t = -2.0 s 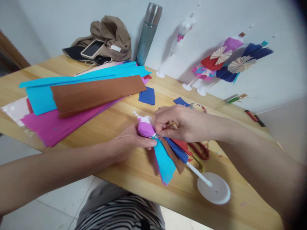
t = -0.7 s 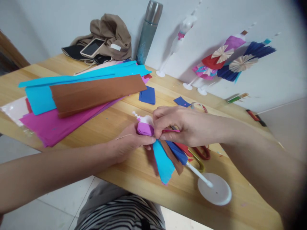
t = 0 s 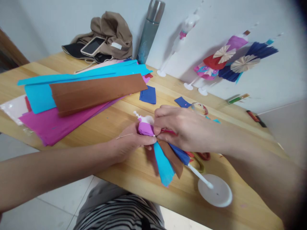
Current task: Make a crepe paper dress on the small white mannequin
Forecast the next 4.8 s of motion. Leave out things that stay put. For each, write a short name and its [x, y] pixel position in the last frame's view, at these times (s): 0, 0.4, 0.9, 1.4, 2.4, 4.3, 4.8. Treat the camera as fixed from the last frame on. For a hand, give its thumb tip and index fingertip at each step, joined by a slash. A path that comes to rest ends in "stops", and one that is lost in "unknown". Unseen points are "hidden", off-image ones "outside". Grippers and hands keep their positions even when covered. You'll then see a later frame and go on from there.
left hand: [158, 140]/[155, 138] [158, 144]/[156, 138] [157, 143]/[154, 140] [158, 144]/[156, 138] [159, 144]/[155, 138] [160, 146]/[159, 142] [160, 147]/[163, 135]
right hand: [162, 133]/[163, 140] [163, 133]/[165, 139] [160, 134]/[164, 137] [173, 125]/[176, 127] [179, 133]/[183, 142] [165, 129]/[168, 136] [168, 120]/[174, 127]

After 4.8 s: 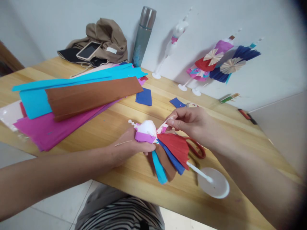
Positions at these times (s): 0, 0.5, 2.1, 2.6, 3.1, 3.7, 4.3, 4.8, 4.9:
small white mannequin with multicolored crepe paper dress: [163, 144] [163, 144] [160, 145] [160, 145] [161, 145] [161, 146] [169, 164] [170, 169] [170, 169]
left hand: [156, 147]/[159, 136] [155, 146]/[155, 143] unknown
right hand: [162, 121]/[169, 128] [164, 126]/[168, 134] [169, 139]/[153, 145] [173, 129]/[164, 129] [162, 137]/[160, 148] [183, 121]/[176, 124] [183, 131]/[172, 129] [160, 142]/[151, 137] [159, 143]/[150, 137]

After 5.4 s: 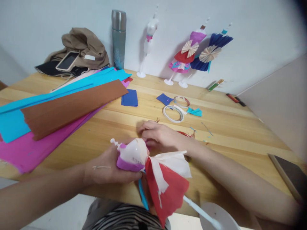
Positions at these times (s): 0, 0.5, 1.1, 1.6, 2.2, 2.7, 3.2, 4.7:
small white mannequin with multicolored crepe paper dress: [154, 171] [154, 170] [154, 169] [154, 166] [151, 159] [148, 155] [148, 157] [148, 162]
small pink crepe paper scrap: [146, 143] [147, 123] [138, 129] stops
left hand: [145, 174]/[144, 158] [144, 174]/[141, 162] [146, 175]/[145, 160] [145, 172]/[139, 162] [144, 163]/[145, 148] [145, 159]/[146, 145] [145, 160]/[146, 146] [145, 165]/[144, 152]
right hand: [146, 140]/[143, 144] [153, 122]/[153, 124] [154, 125]/[152, 128] [152, 131]/[149, 135] [153, 143]/[157, 154] [145, 147]/[149, 157] [148, 150]/[149, 156] [151, 163]/[143, 168]

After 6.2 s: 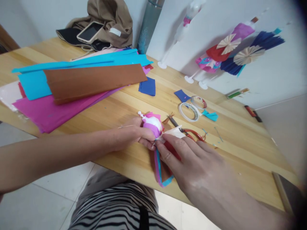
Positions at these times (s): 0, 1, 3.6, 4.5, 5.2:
small white mannequin with multicolored crepe paper dress: [162, 147] [169, 139] [207, 69] [206, 89] [209, 84]
scissors with red and yellow handles: [183, 132] [183, 132] [204, 123] [224, 105] [220, 101]
left hand: [159, 141]/[164, 131] [157, 135]/[159, 128] [221, 38]/[212, 43] [221, 63]/[200, 74] [222, 58]/[206, 69]
right hand: [174, 153]/[159, 143] [201, 165]/[191, 161] [207, 135]/[206, 121] [228, 109]/[234, 83] [227, 105]/[234, 80]

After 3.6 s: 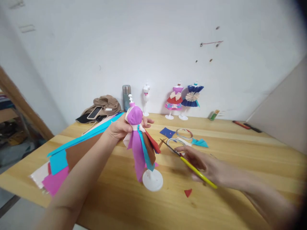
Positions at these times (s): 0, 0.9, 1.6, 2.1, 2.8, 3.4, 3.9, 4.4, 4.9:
small white mannequin with multicolored crepe paper dress: [141, 137] [143, 146] [144, 143] [147, 142] [147, 144] [148, 145] [150, 147] [150, 148] [145, 144]
scissors with red and yellow handles: [183, 158] [170, 147] [168, 144] [169, 142] [170, 141] [171, 140] [169, 141] [171, 141] [182, 136]
left hand: [134, 131]/[141, 124] [136, 140]/[143, 137] [137, 137]/[145, 134] [139, 136]/[147, 132] [139, 137]/[149, 133] [139, 138]/[148, 136] [141, 140]/[150, 139] [142, 141]/[149, 138] [137, 137]/[146, 134]
right hand: [190, 170]/[179, 157] [174, 148]/[159, 137] [173, 145]/[162, 134] [174, 141]/[165, 132] [177, 140]/[168, 133] [176, 139]/[167, 132] [176, 140]/[165, 134] [177, 140]/[167, 133] [178, 139]/[175, 130]

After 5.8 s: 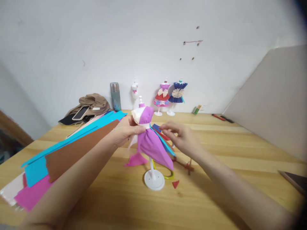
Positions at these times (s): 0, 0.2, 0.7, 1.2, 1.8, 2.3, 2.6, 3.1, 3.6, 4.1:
small white mannequin with multicolored crepe paper dress: [148, 135] [152, 135] [157, 136] [158, 135] [163, 128] [168, 126] [166, 126] [166, 127] [164, 128] [162, 134]
left hand: [149, 129]/[148, 122] [157, 129]/[155, 122] [168, 133]/[161, 125] [164, 126]/[156, 125] [165, 141]/[159, 120] [148, 125]/[150, 129] [145, 123]/[149, 126] [158, 130]/[156, 132] [157, 124]/[152, 120] [166, 135]/[160, 123]

